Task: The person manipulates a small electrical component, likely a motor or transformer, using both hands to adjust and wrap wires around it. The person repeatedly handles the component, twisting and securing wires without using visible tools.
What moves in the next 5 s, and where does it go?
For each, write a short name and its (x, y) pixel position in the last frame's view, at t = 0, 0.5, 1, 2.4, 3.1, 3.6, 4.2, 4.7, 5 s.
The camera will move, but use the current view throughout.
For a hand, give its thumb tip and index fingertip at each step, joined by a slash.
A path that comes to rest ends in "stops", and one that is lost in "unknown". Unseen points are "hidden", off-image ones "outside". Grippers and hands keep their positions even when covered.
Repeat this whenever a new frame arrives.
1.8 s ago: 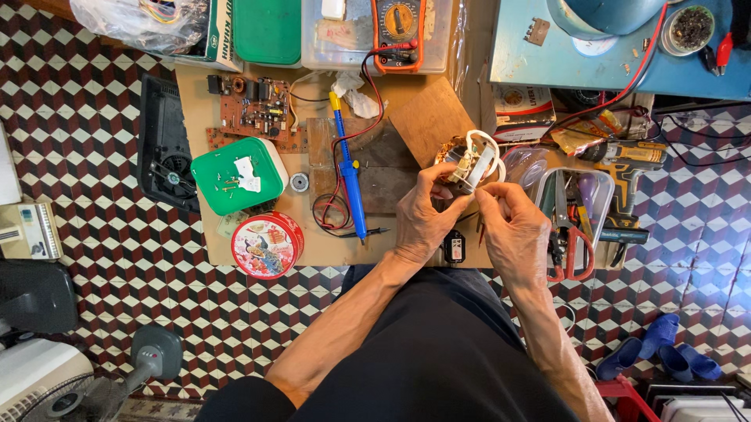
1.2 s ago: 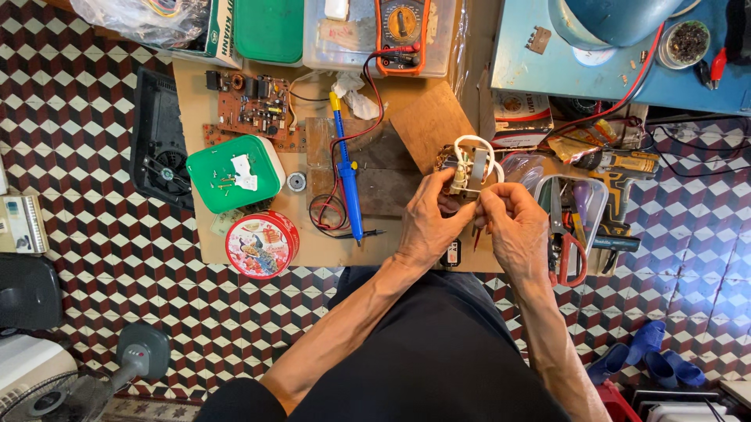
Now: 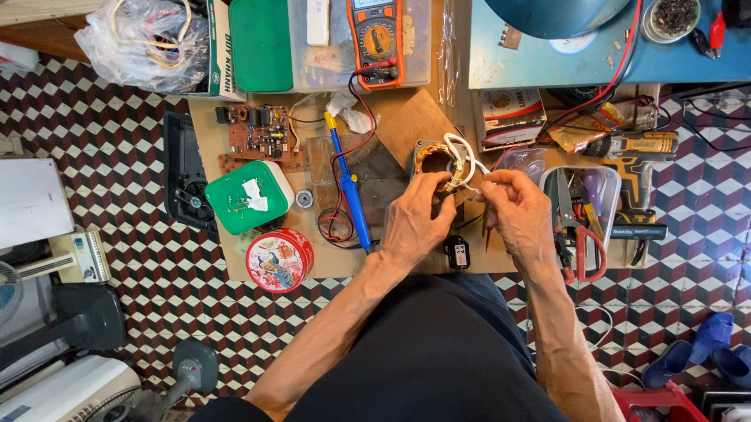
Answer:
thin white lacing string: (472, 189) (454, 183) stops
left hand: (450, 197)/(447, 175) (441, 184)/(443, 175) (445, 185)/(444, 178) (450, 180)/(442, 179) (440, 187)/(442, 176) (447, 184)/(441, 176) stops
right hand: (486, 186)/(486, 180) (462, 183)/(459, 181) (463, 183)/(460, 189) (460, 186)/(460, 189) (459, 185)/(455, 190) (459, 185)/(456, 189) (461, 188)/(454, 189) (460, 183)/(454, 187) (457, 184)/(451, 191)

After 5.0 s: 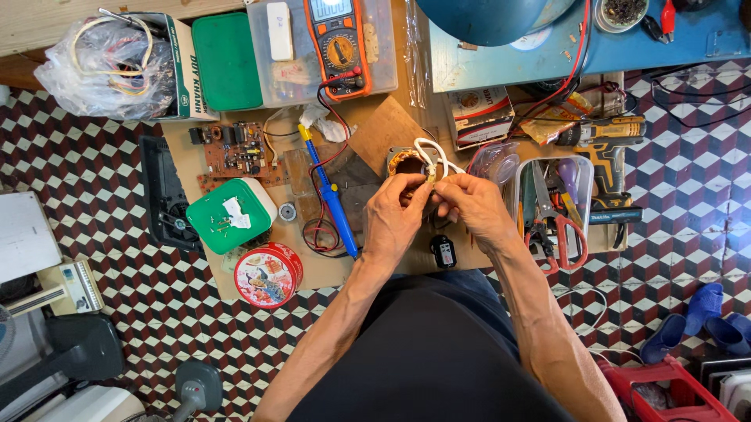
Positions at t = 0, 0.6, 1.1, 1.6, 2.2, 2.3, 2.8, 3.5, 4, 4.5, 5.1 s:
right hand: (441, 184)/(437, 191) (440, 182)/(446, 183) (450, 187)/(447, 192) (441, 192)/(440, 195) (449, 198)/(455, 200) (447, 198)/(453, 196) (435, 195)/(436, 193) (436, 185)/(429, 187) (434, 185)/(430, 186) (437, 184)/(433, 186) (431, 190)/(430, 196)

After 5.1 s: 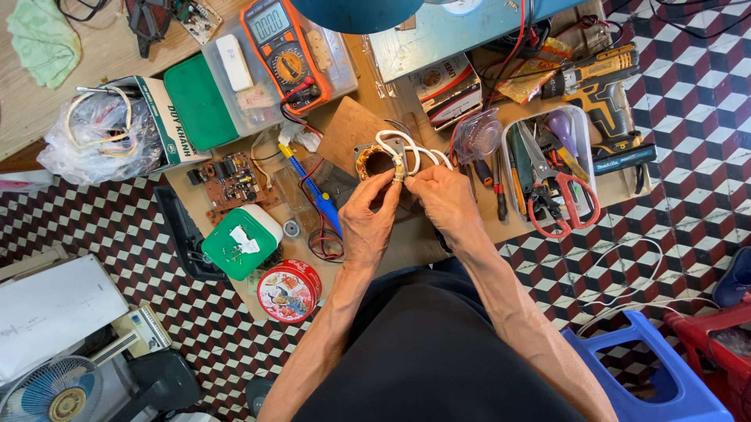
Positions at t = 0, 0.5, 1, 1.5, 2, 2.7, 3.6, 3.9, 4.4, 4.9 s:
copper-wound motor stator with white leads: (379, 164) (383, 165) (379, 167) (379, 166) (380, 164) (382, 167) (395, 154) (389, 152) (386, 149) (394, 152)
thin white lacing string: (402, 178) (408, 180) (404, 181) (405, 184) (408, 173) (407, 189) (393, 178) (383, 179) (380, 176) (390, 180)
left hand: (398, 187)/(393, 169) (401, 188)/(395, 170) (400, 189)/(393, 173) (396, 188)/(392, 171) (396, 188)/(393, 169) (399, 188)/(394, 172) (383, 171)/(395, 167) (373, 173)/(390, 164) (369, 168)/(386, 164) (380, 167)/(397, 162)
right hand: (409, 181)/(412, 187) (413, 182)/(418, 188) (410, 182)/(415, 187) (409, 190)/(412, 198) (416, 169)/(421, 165) (407, 196)/(409, 203) (398, 184)/(401, 187) (392, 185)/(396, 186) (387, 185)/(393, 184) (400, 201)/(395, 188)

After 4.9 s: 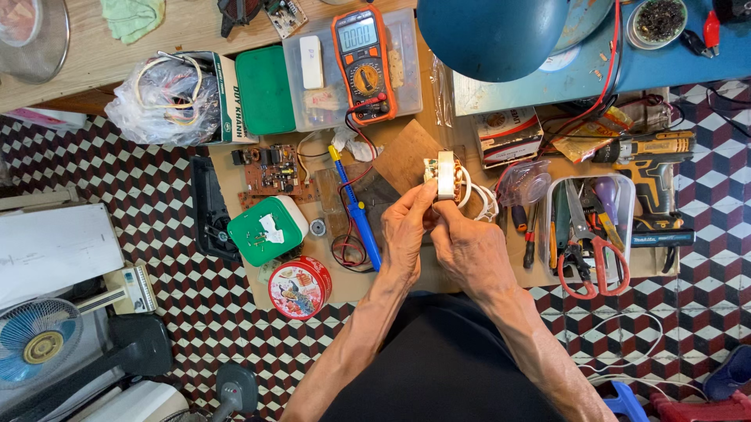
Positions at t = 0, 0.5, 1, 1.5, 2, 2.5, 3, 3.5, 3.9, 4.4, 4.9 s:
copper-wound motor stator with white leads: (445, 177) (445, 178) (456, 177) (457, 182) (444, 185) (445, 182) (441, 183) (438, 186) (437, 194) (438, 195) (446, 209)
thin white lacing string: (434, 203) (434, 206) (454, 203) (466, 185) (463, 195) (464, 197) (454, 197) (461, 202) hidden hidden hidden
left hand: (429, 188)/(444, 187) (428, 186)/(446, 186) (431, 190)/(449, 188) (448, 203)/(451, 189) (461, 210)/(444, 185) (456, 204)/(443, 181) (454, 206)/(447, 179) (460, 214)/(449, 187) (460, 217)/(450, 194) (464, 215)/(451, 192) (418, 225)/(471, 182)
right hand: (440, 224)/(437, 211) (441, 228)/(437, 216) (458, 217)/(465, 206) (470, 182)/(476, 182) (474, 197)/(479, 205) (471, 210)/(472, 194) (481, 214)/(458, 194) (474, 219)/(464, 206) (471, 228)/(463, 217) (481, 224)/(467, 213) (485, 228)/(473, 214)

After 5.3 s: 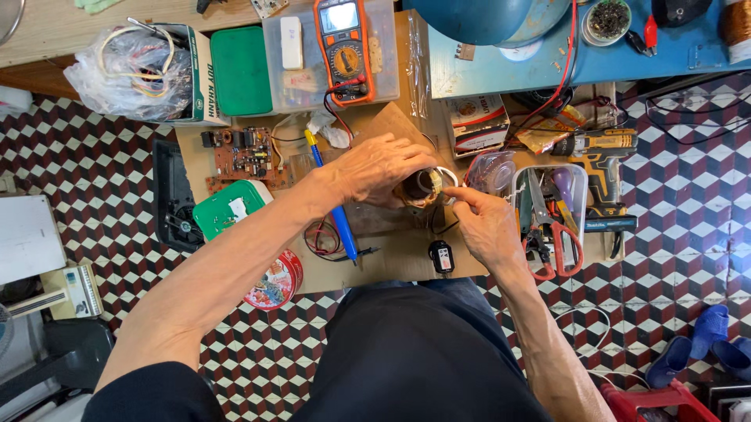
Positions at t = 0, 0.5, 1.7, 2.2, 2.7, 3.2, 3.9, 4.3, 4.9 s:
copper-wound motor stator with white leads: (419, 185) (422, 188) (423, 143) (425, 143) (427, 138) (452, 113) (448, 118) (449, 116) (461, 117)
thin white lacing string: hidden (444, 187) hidden hidden (460, 121) hidden hidden hidden hidden
left hand: (398, 203)/(436, 167) (397, 211)/(435, 166) (435, 168)/(412, 130) (438, 165)/(413, 124) (444, 161)/(406, 101) (469, 149)/(422, 69) (472, 160)/(416, 71) (473, 163)/(408, 64) (481, 161)/(427, 64)
right hand: (459, 202)/(447, 191) (463, 200)/(450, 188) (454, 129)/(438, 126) (454, 129)/(438, 126) (459, 125)/(443, 119) (496, 96)/(482, 82) (497, 101)/(487, 90) (501, 97)/(501, 91) (518, 103)/(516, 97)

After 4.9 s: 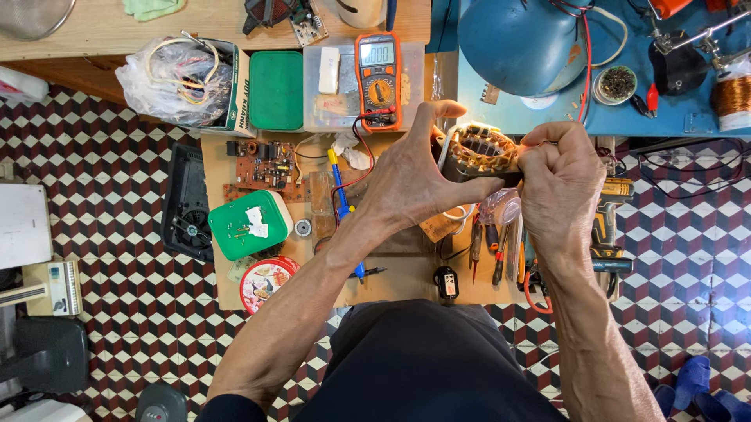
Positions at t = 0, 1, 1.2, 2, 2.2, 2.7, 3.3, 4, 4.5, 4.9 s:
copper-wound motor stator with white leads: (481, 155) (497, 162) (491, 164) (403, 178) (426, 194) (428, 197) (429, 195) (433, 200) stops
thin white lacing string: hidden hidden hidden (439, 162) (452, 178) (454, 184) (483, 201) (512, 207) (520, 212) (525, 208)
left hand: (499, 193)/(456, 107) (507, 206)/(475, 118) (498, 209)/(466, 122) (417, 211)/(383, 142) (431, 217)/(415, 166) (428, 223)/(419, 171) (427, 221)/(419, 170) (559, 270)/(557, 247) (599, 292)/(593, 245) (568, 298)/(567, 288)
right hand: (529, 148)/(528, 143) (555, 155)/(555, 153) (546, 156)/(548, 155) (439, 165)/(441, 155) (461, 182)/(458, 174) (467, 191)/(469, 191) (531, 232)/(533, 237) (611, 233)/(593, 232) (614, 237)/(594, 233) (614, 233)/(594, 227)

